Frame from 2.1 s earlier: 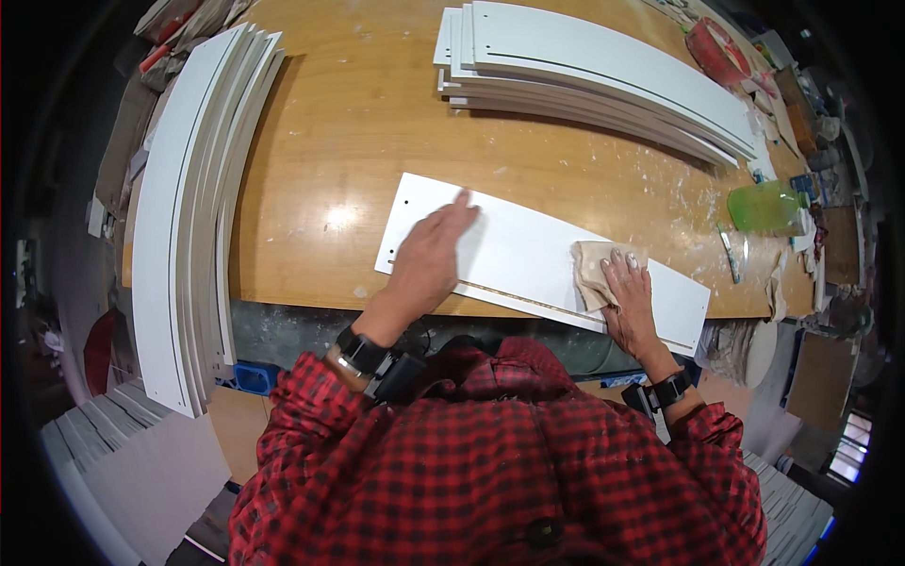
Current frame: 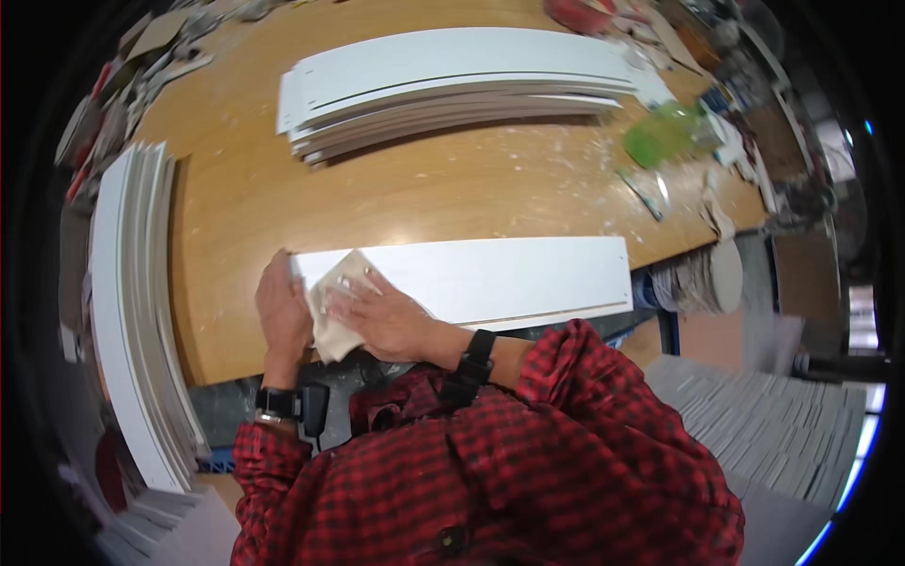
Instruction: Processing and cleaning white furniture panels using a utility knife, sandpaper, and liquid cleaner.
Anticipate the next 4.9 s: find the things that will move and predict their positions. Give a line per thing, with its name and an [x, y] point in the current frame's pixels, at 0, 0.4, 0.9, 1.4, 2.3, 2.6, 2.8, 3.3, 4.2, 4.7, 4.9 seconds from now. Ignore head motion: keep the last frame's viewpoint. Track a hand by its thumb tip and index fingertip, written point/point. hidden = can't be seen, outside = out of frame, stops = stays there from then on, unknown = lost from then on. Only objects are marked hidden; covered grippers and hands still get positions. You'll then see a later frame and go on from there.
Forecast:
white furniture panel: [464, 283] [456, 285] [440, 251] [423, 261] stops
beige cloth: [339, 301] [648, 232] [711, 223] [695, 192] stops
bare steel utility blade: [660, 187] [660, 187] [660, 187] [660, 187] [646, 192] [650, 193] [644, 191] [653, 198] [647, 201] [584, 213] [590, 261]
left hand: [297, 280]/[284, 251] [427, 329]/[424, 271] [443, 240]/[418, 209] [493, 313]/[478, 225] [484, 321]/[462, 229] unknown
right hand: [377, 324]/[348, 300] [645, 247]/[644, 234] [714, 231]/[698, 222] [670, 209]/[676, 195] [660, 201]/[660, 197] [658, 205]/[657, 200] [655, 205]/[658, 201] [658, 205]/[662, 201] [657, 215]/[657, 209] [599, 213]/[591, 206] [602, 256]/[594, 251]

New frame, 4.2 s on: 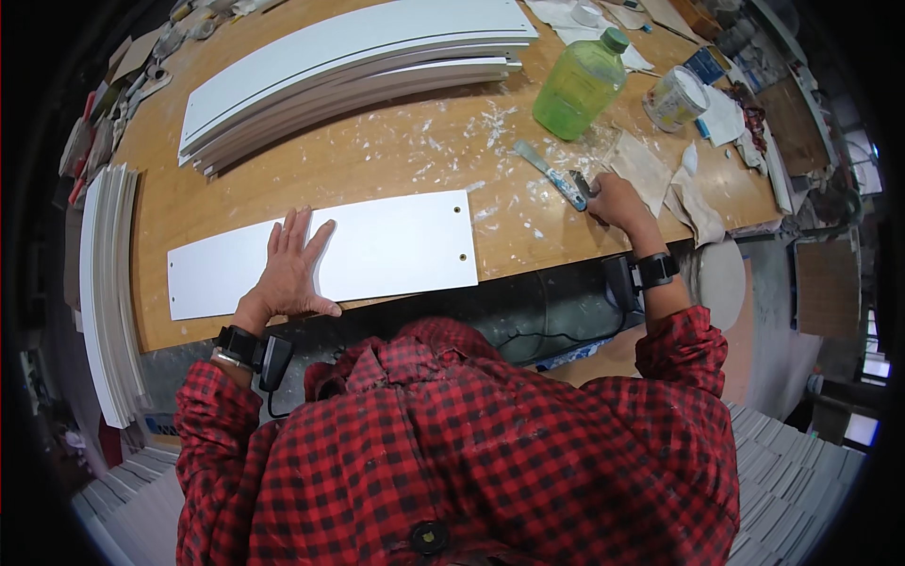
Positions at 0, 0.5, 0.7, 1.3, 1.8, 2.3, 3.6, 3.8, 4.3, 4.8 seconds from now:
white furniture panel: [318, 255] [318, 255] [318, 255] [336, 249] [360, 242] [356, 245] [264, 277] stops
bare steel utility blade: [581, 184] [452, 202] [451, 260] [511, 249] [435, 254] [299, 276] [213, 360] [205, 284] [199, 305] [199, 311]
right hand: [596, 201]/[599, 194] [480, 201]/[465, 192] [479, 254]/[464, 248] [523, 267]/[520, 256] [453, 274]/[452, 262] [337, 278]/[332, 267] [232, 343]/[226, 342] [230, 297]/[224, 291] [219, 306]/[217, 300] [220, 302]/[217, 298]

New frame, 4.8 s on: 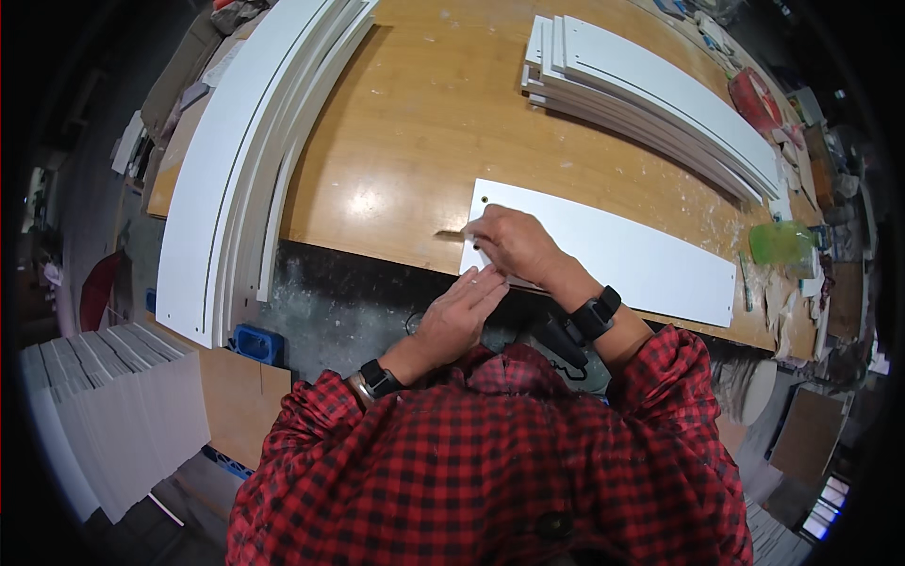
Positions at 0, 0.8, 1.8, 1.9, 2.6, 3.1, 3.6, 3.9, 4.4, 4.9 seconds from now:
white furniture panel: [615, 258] [615, 258] [675, 281] [673, 289] [390, 3] [222, 102] [319, 53] stops
white furniture panel: [682, 93] [682, 93] [682, 93] [682, 93] [682, 93] [682, 93] [682, 93] [689, 108] [666, 173] [633, 248]
bare steel utility blade: [452, 233] [452, 251] [730, 258] [722, 252] [693, 238] [684, 237] [687, 239] [687, 243] [723, 282] [733, 289]
left hand: [481, 305]/[504, 285] [481, 313]/[505, 288] [544, 319]/[574, 238] [531, 325]/[559, 256] [228, 165]/[197, 180] [165, 151]/[154, 168] [612, 126]/[633, 91] [656, 122]/[676, 111] [595, 170]/[627, 163] [610, 304]/[624, 227]
right hand: [479, 237]/[473, 228] [482, 254]/[472, 244] [724, 270]/[724, 264] [718, 264]/[719, 257] [692, 250]/[690, 239] [687, 253]/[688, 243] [687, 253]/[689, 246] [684, 256]/[687, 250] [714, 292]/[715, 286] [739, 283]/[744, 271]

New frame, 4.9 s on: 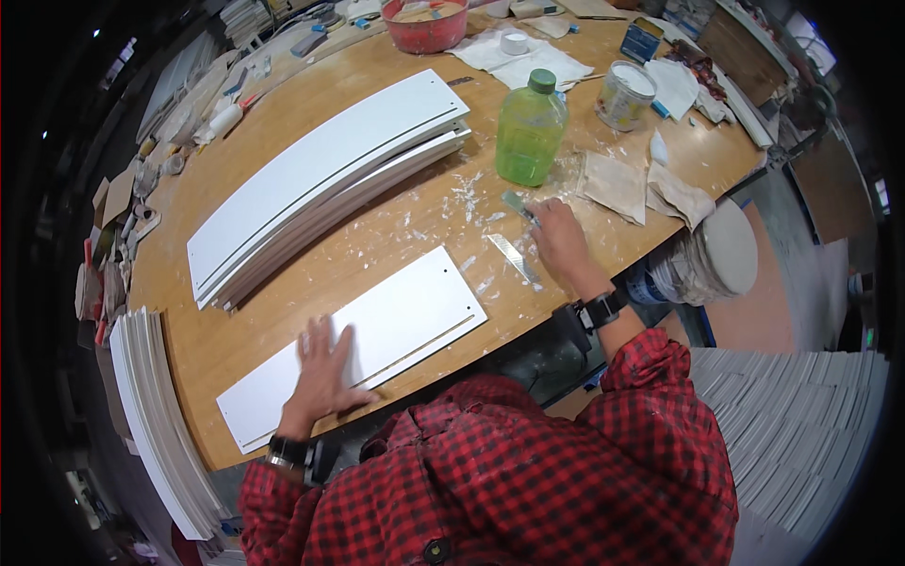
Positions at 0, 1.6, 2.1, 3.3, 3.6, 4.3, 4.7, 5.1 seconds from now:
bare steel utility blade: [511, 256] [511, 256] [511, 256] [511, 256] [511, 256] [489, 261] [492, 275] [434, 276]
putty knife with blue handle: [526, 212] [541, 348] [543, 340] [516, 335] [548, 313] [576, 236] stops
left hand: [375, 400]/[342, 329] [447, 367]/[426, 308] [447, 366]/[428, 306] [447, 367]/[428, 307] [445, 366]/[428, 309] [383, 415]/[372, 347] [395, 415]/[374, 338] [391, 411]/[372, 337]
right hand: [536, 225]/[532, 205] [535, 370]/[537, 340] [542, 365]/[539, 336] [533, 357]/[511, 327] [564, 330]/[549, 302] [513, 261]/[511, 254] [517, 263]/[512, 260] [451, 261]/[436, 261]

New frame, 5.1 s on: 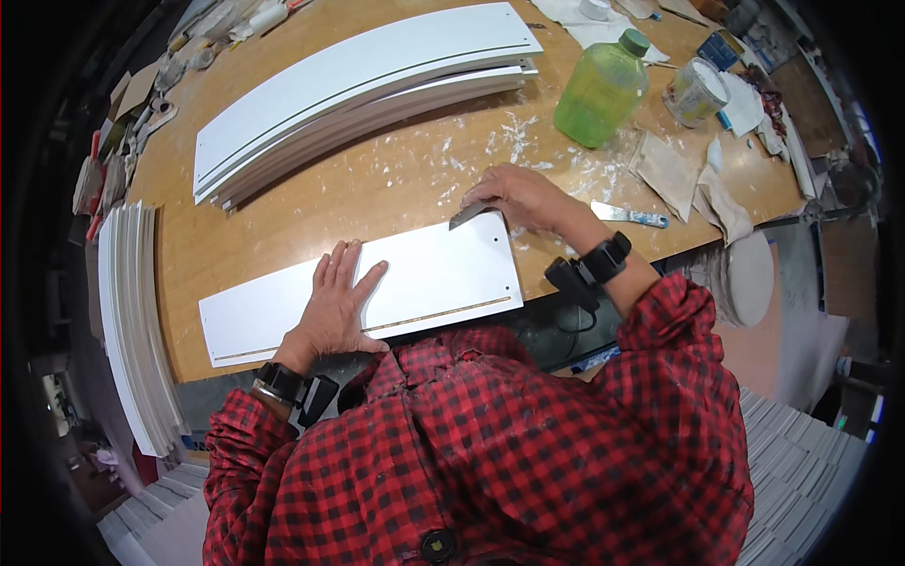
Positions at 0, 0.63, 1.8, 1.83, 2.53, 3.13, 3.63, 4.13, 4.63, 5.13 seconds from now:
bare steel utility blade: [470, 214] [486, 227] [469, 291] [453, 300] [538, 221] [569, 210] stops
small blue block: hidden hidden hidden hidden hidden [628, 68] [625, 77] [676, 193] [636, 224] [551, 194]
right hand: [489, 203]/[473, 199] [508, 220]/[490, 215] [494, 308]/[488, 296] [488, 310]/[482, 300] [540, 240]/[537, 228] [645, 123]/[641, 114] [626, 92]/[626, 74] [676, 201]/[660, 176] [660, 202]/[610, 214] [532, 209]/[547, 189]

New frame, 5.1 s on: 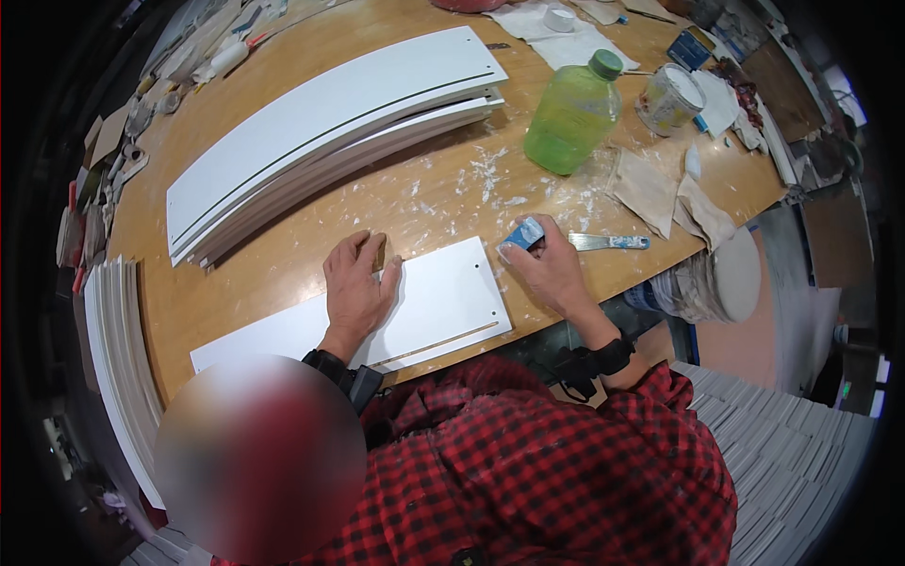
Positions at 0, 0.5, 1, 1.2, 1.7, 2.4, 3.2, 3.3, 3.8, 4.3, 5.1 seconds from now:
beige cloth: [643, 190] [643, 190] [643, 190] [643, 190] [643, 190] [661, 176] [556, 206] [534, 162] [514, 192] stops
bare steel utility blade: [545, 243] [545, 243] [545, 243] [545, 243] [545, 243] [545, 243] [545, 243] [545, 243] [516, 252] [493, 245] [464, 319]
small blue block: [525, 235] [503, 228] [494, 227] [514, 284] [587, 216] [598, 185] stops
left hand: [395, 264]/[379, 238] [394, 265]/[381, 237] [395, 263]/[380, 237] [395, 263]/[379, 237] [390, 263]/[376, 237] [388, 265]/[374, 239] [391, 262]/[377, 237] [392, 261]/[377, 235] [389, 259]/[378, 236] [283, 340]/[266, 312] [229, 366]/[214, 343]
right hand: [507, 247]/[521, 222] [496, 234]/[508, 215] [488, 237]/[498, 215] [504, 296]/[514, 268] [579, 218]/[582, 209] [653, 199]/[653, 192] [577, 239]/[582, 209] [563, 196]/[569, 164] [539, 258]/[539, 249] [501, 257]/[500, 244] [475, 340]/[474, 321]

